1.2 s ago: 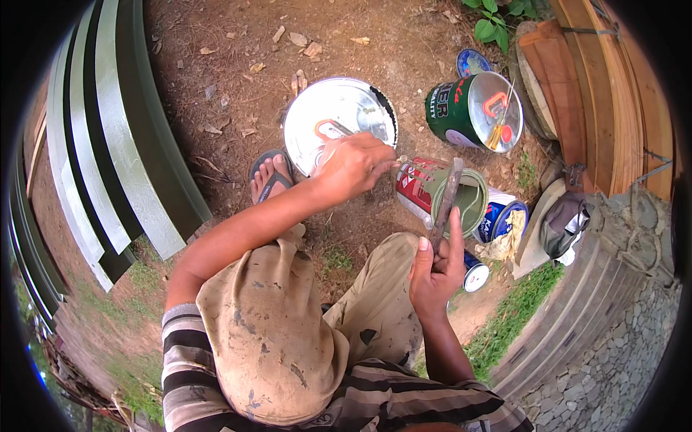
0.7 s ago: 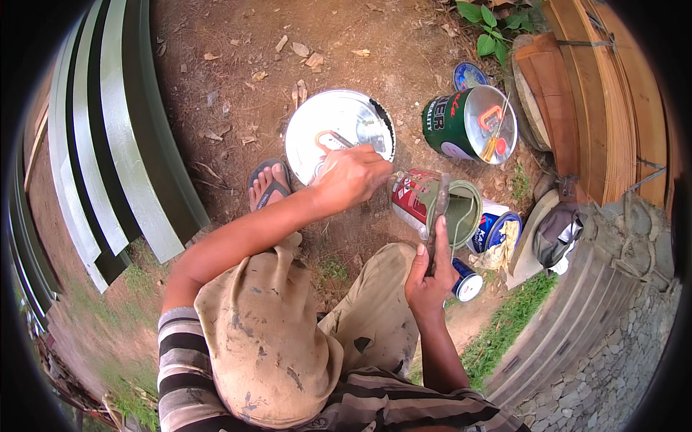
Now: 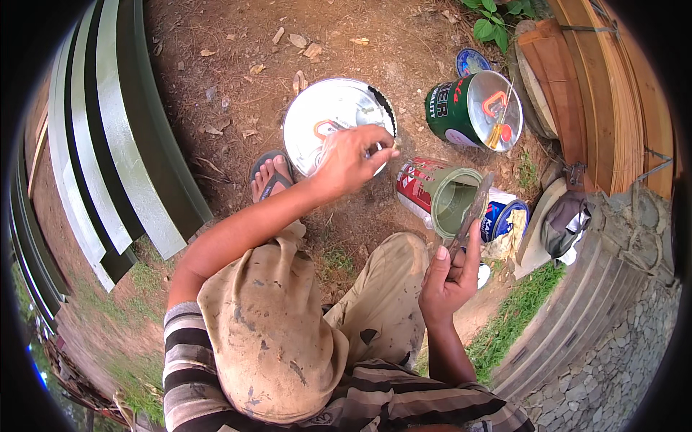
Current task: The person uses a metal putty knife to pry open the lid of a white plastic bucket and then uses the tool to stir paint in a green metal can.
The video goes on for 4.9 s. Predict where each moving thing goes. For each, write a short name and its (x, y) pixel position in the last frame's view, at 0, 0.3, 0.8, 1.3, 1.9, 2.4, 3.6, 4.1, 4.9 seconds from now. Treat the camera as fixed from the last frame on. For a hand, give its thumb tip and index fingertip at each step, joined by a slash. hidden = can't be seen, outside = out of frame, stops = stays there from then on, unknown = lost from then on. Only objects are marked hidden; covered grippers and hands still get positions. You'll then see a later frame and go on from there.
long flat metal putty knife: (471, 216) (472, 218) (532, 246) (473, 206) (467, 196) (476, 191) (476, 207) (471, 214) (429, 190)
small thin metal pin: (394, 148) (393, 148) (401, 156) (394, 143) (395, 147) (396, 148) (403, 155) (392, 159) (400, 166)
left hand: (395, 152)/(388, 147) (396, 153)/(384, 149) (393, 161)/(390, 155) (394, 147)/(387, 141) (395, 152)/(387, 148) (394, 153)/(387, 149) (399, 159)/(397, 150) (391, 161)/(385, 156) (388, 169)/(389, 162)
right hand: (442, 250)/(474, 224) (442, 252)/(472, 225) (463, 265)/(524, 246) (439, 247)/(473, 216) (432, 242)/(462, 212) (445, 237)/(482, 205) (442, 244)/(472, 218) (439, 252)/(467, 225) (418, 221)/(436, 191)

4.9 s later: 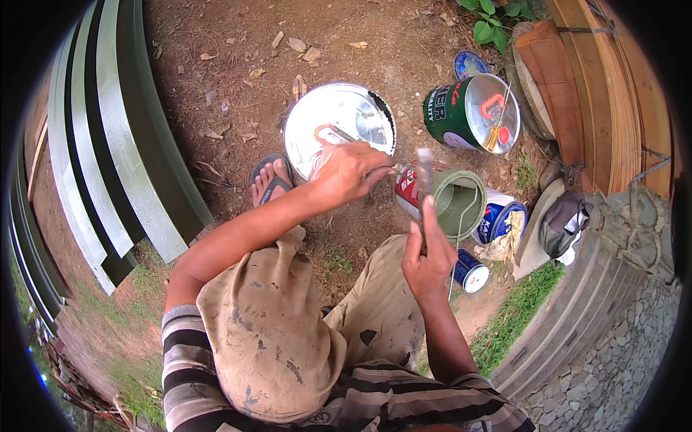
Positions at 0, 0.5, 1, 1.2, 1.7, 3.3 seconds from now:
long flat metal putty knife: (426, 192) (448, 204) (401, 210) (385, 207) (384, 202) (378, 195)
left hand: (385, 172)/(386, 165) (382, 175)/(383, 167) (397, 178)/(395, 165) (390, 173)/(382, 159) (369, 178)/(355, 169) (375, 244)/(378, 230)
right hand: (415, 223)/(432, 194) (420, 240)/(446, 212) (392, 234)/(396, 222) (380, 232)/(383, 220) (374, 215)/(379, 206) (376, 211)/(371, 205)

